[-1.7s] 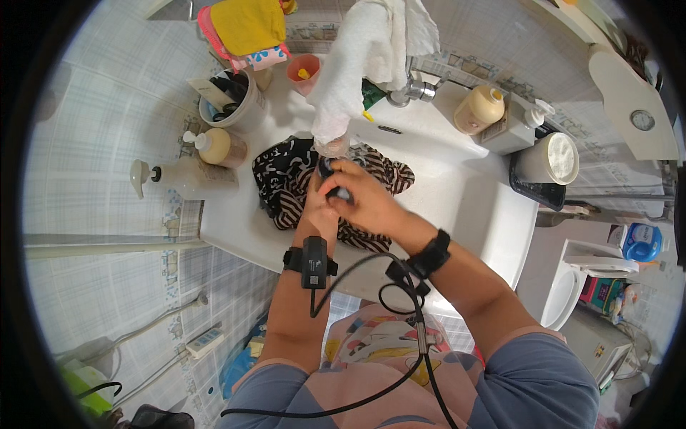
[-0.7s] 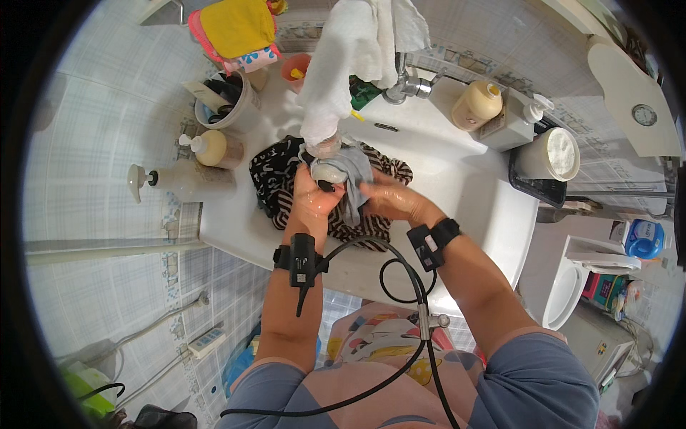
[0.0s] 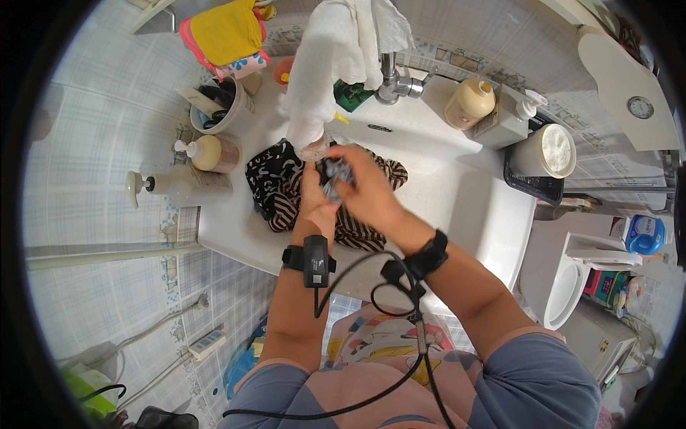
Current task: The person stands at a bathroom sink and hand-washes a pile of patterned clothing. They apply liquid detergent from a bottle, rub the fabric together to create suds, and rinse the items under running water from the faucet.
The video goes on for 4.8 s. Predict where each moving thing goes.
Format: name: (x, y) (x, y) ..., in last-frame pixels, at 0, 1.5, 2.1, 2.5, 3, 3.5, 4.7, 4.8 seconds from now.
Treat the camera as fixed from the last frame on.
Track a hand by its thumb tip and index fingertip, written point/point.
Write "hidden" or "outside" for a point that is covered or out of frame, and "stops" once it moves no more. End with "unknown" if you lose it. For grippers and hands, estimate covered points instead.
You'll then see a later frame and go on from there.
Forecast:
grey and black leopard-print underwear: (336, 176) (352, 150) (355, 165) (353, 161) (335, 177) (316, 169) (353, 156) (352, 153)
left hand: (314, 153)/(327, 147) (318, 130)/(333, 128) (323, 136)/(329, 126) (312, 160)/(309, 131) (315, 152)/(325, 142) (310, 154)/(327, 148) (301, 147)/(299, 124) (300, 148)/(298, 127)
right hand: (339, 175)/(338, 159) (375, 118)/(366, 124) (398, 139)/(379, 140) (391, 152)/(395, 138) (337, 181)/(324, 163) (315, 153)/(318, 142) (404, 141)/(401, 135) (410, 133)/(405, 127)

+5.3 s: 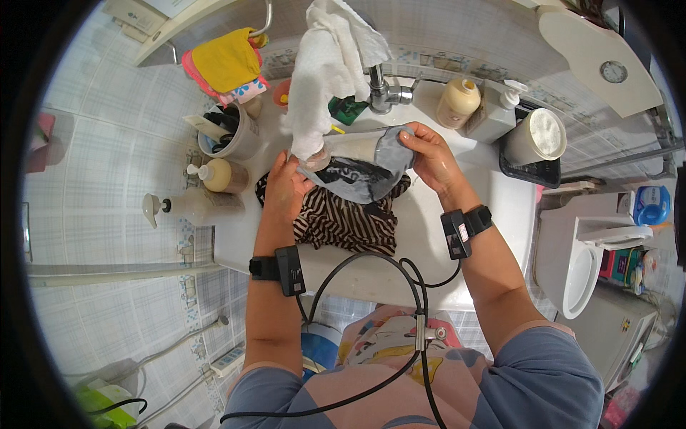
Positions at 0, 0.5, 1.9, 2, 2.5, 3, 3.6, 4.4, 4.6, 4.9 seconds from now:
grey and black leopard-print underwear: (357, 164) (348, 172) (339, 176) (326, 171) (354, 161) (357, 160) (322, 180) (379, 147) (385, 168) (398, 203)
left hand: (295, 152)/(303, 144) (287, 149)/(334, 139) (332, 161)/(341, 160) (323, 159)/(333, 155) (313, 159)/(329, 157) (313, 159)/(333, 148) (313, 166)/(329, 153) (357, 157)/(374, 154) (360, 171)/(380, 165) (365, 189)/(385, 185)
right hand: (404, 133)/(400, 132) (369, 175)/(372, 164) (328, 153)/(334, 145) (320, 174)/(324, 161) (367, 129)/(347, 136) (386, 137)/(378, 125) (317, 177)/(323, 166) (381, 90)/(410, 74) (388, 119)/(402, 106) (420, 184)/(415, 175)

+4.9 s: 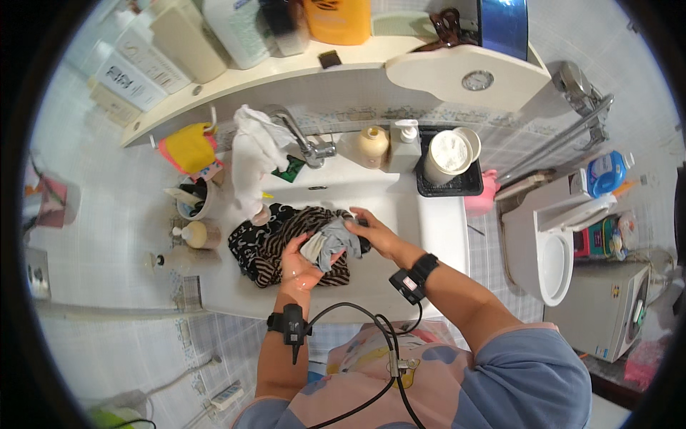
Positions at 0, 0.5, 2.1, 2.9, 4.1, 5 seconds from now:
grey and black leopard-print underwear: (334, 240) (339, 259) (333, 253) (334, 250) (325, 264) (298, 263)
left hand: (304, 234)/(320, 228) (304, 235)/(324, 242) (281, 251)/(293, 249) (318, 273)/(311, 236) (306, 265)/(315, 243) (271, 262)/(283, 248)
right hand: (349, 222)/(348, 214) (361, 245)/(363, 240) (367, 196)/(355, 202) (348, 202)/(330, 213) (337, 237)/(334, 216) (407, 117)/(391, 120)

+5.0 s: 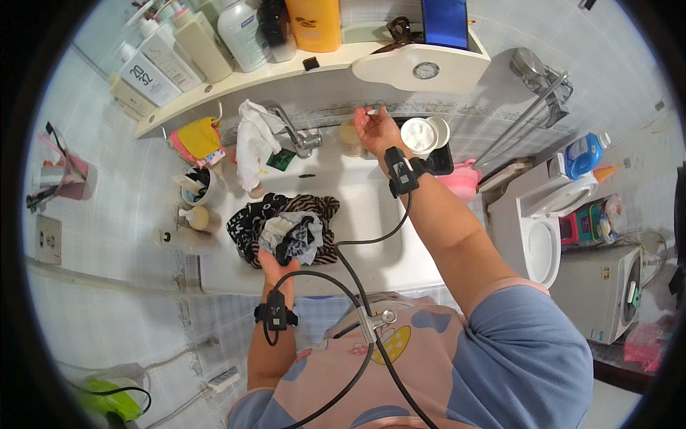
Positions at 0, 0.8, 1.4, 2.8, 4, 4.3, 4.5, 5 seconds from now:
grey and black leopard-print underwear: (292, 236) (304, 226) (318, 211) (322, 222) (333, 229) (340, 233) (325, 230) (350, 222)
left hand: (268, 235)/(279, 223) (284, 224)/(294, 213) (302, 211)/(316, 199) (318, 213)/(330, 212) (325, 219)/(333, 220) (325, 215)/(335, 215) (326, 220)/(333, 220) (328, 214)/(334, 215)
right hand: (384, 109)/(369, 111) (380, 107)/(376, 119) (308, 220)/(312, 194) (323, 227)/(323, 216) (324, 218)/(327, 210) (333, 207)/(336, 199) (328, 221)/(328, 215) (373, 197)/(362, 201)

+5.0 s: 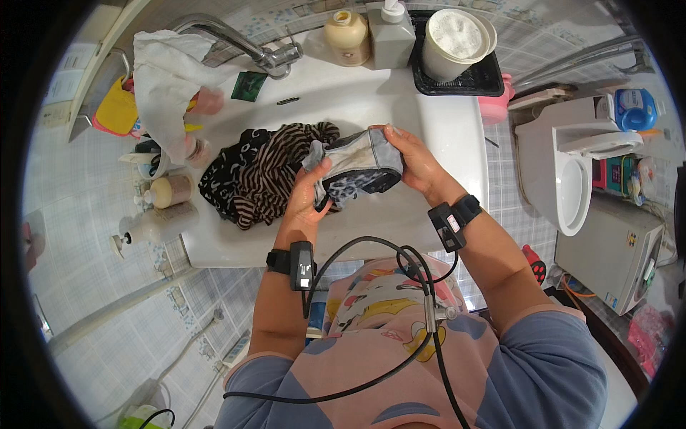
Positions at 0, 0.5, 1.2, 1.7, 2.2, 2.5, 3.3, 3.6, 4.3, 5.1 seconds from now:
grey and black leopard-print underwear: (355, 164) (344, 167) (345, 181) (346, 176) (347, 170) (339, 166) (354, 160) (349, 164) (327, 158) (358, 153)
left hand: (321, 157)/(330, 154) (324, 147)/(334, 148) (320, 141)/(344, 143) (323, 153)/(341, 153) (303, 147)/(324, 144) (308, 154)/(315, 145) (301, 158)/(303, 161) (285, 148)/(300, 149) (274, 153)/(304, 134) (331, 160)/(332, 146)
right hand: (387, 127)/(370, 131) (369, 159)/(361, 143) (325, 151)/(331, 149) (323, 157)/(327, 154) (375, 165)/(377, 143) (381, 162)/(374, 148) (389, 128)/(377, 136) (397, 134)/(386, 139) (369, 156)/(356, 163) (381, 151)/(361, 143)

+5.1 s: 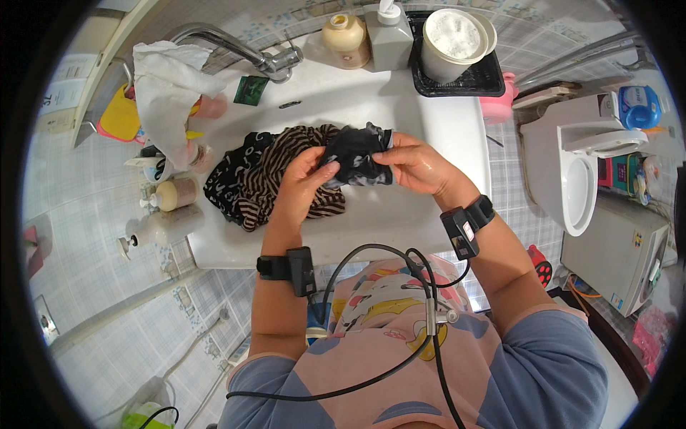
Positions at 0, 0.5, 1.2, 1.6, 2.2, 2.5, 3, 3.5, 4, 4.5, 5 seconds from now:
grey and black leopard-print underwear: (358, 156) (348, 166) (324, 171) (321, 174) (327, 176) (333, 175) (350, 168) (362, 171) (360, 179) (357, 184) (357, 178)
left hand: (332, 163)/(333, 149) (281, 165)/(286, 163) (258, 177)/(261, 153) (246, 178)/(260, 154) (273, 181)/(270, 149) (285, 188)/(281, 145) (307, 184)/(310, 161) (324, 163)/(334, 165) (326, 170)/(336, 161) (338, 194)/(348, 156) (330, 200)/(337, 155)
right hand: (380, 154)/(361, 146) (402, 144)/(393, 148) (397, 145)/(395, 147) (405, 139)/(397, 142) (400, 174)/(384, 149) (393, 155)/(387, 137) (390, 153)/(384, 129) (386, 175)/(368, 138) (385, 165)/(373, 132) (384, 164)/(370, 135) (402, 152)/(389, 127)

